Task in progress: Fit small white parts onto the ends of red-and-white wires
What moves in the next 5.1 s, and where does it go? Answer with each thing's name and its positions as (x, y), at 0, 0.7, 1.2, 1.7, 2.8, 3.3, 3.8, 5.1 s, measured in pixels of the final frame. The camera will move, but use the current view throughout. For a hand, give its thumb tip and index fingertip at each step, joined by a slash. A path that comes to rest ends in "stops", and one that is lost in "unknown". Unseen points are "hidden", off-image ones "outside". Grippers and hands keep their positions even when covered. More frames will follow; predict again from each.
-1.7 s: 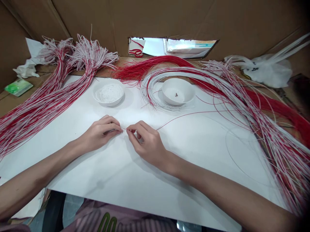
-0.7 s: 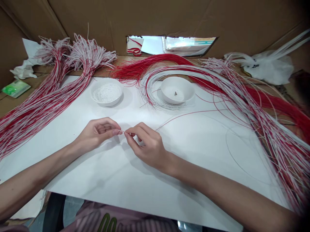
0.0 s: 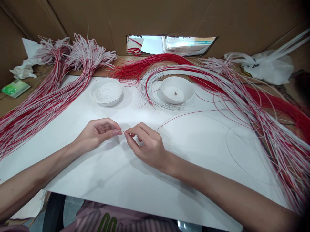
thin red-and-white wire pair: (203, 111) (203, 111) (203, 113) (203, 117) (202, 111) stops
left hand: (120, 131)/(119, 130) (121, 132)/(121, 132) (120, 132)/(122, 133) (112, 123)/(113, 125) (119, 134)/(123, 132) (119, 132)/(119, 130) (119, 132)/(119, 130) (121, 135)/(120, 134)

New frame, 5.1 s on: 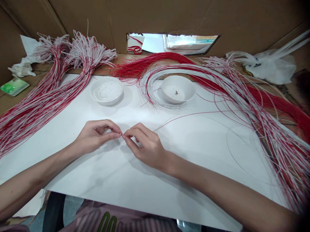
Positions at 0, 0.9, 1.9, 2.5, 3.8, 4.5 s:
thin red-and-white wire pair: (203, 112) (209, 119) (209, 122) stops
left hand: (121, 134)/(120, 133) (113, 125)/(113, 120) (114, 127)/(119, 124) (111, 121)/(116, 118) (114, 126)/(118, 125) (115, 128)/(118, 126)
right hand: (127, 137)/(124, 139) (129, 132)/(127, 133) (130, 130)/(130, 125) (138, 121)/(135, 122) (138, 123)/(134, 124) (136, 124)/(133, 126)

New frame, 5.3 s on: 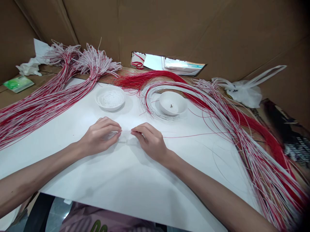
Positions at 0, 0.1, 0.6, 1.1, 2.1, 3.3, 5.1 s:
thin red-and-white wire pair: (196, 135) (196, 135) (196, 135) (196, 135) (196, 136) (226, 152) (271, 152)
left hand: (118, 134)/(123, 132) (118, 134)/(122, 133) (118, 136)/(122, 132) (119, 135)/(123, 133) (122, 137)/(127, 136) (147, 131)/(145, 137) unknown
right hand: (134, 132)/(132, 134) (134, 132)/(132, 134) (135, 132)/(132, 134) (134, 133)/(131, 134) (132, 136)/(131, 139) (148, 131)/(142, 129) outside

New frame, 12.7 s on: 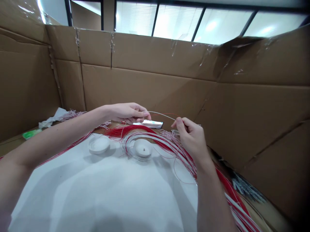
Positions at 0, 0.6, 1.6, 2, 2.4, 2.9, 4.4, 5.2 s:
thin red-and-white wire pair: (162, 115) (161, 123) (143, 112) (154, 171) (160, 179) (158, 174) (158, 173) (141, 174)
left hand: (151, 115)/(150, 122) (132, 123)/(126, 131) unknown
right hand: (177, 119)/(174, 129) (179, 121)/(180, 130) (226, 126)/(225, 135) (244, 129)/(258, 123) (108, 163)/(107, 160) (124, 166)/(123, 169) (108, 179)/(110, 181) (171, 176)/(170, 172)

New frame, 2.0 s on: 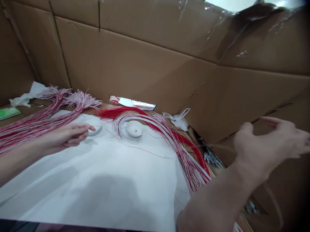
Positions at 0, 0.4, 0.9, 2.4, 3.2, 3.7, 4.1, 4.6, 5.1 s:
thin red-and-white wire pair: (145, 150) (150, 156) (149, 151) (149, 151) (134, 152) (153, 155) (156, 156) stops
left hand: (89, 125)/(91, 139) (103, 144)/(100, 149) (97, 145)/(98, 145) (94, 151)/(99, 152) (90, 143)/(93, 141) (95, 149)/(99, 149) (94, 139)/(97, 137) (92, 128)/(93, 127) (92, 125)/(91, 127)
right hand: (235, 113)/(249, 108) (101, 144)/(99, 141) (116, 146)/(115, 148) (101, 157)/(104, 159) (160, 153)/(159, 150) (104, 149)/(103, 150) (104, 151)/(103, 153) (105, 153)/(104, 155) (105, 154)/(103, 156)

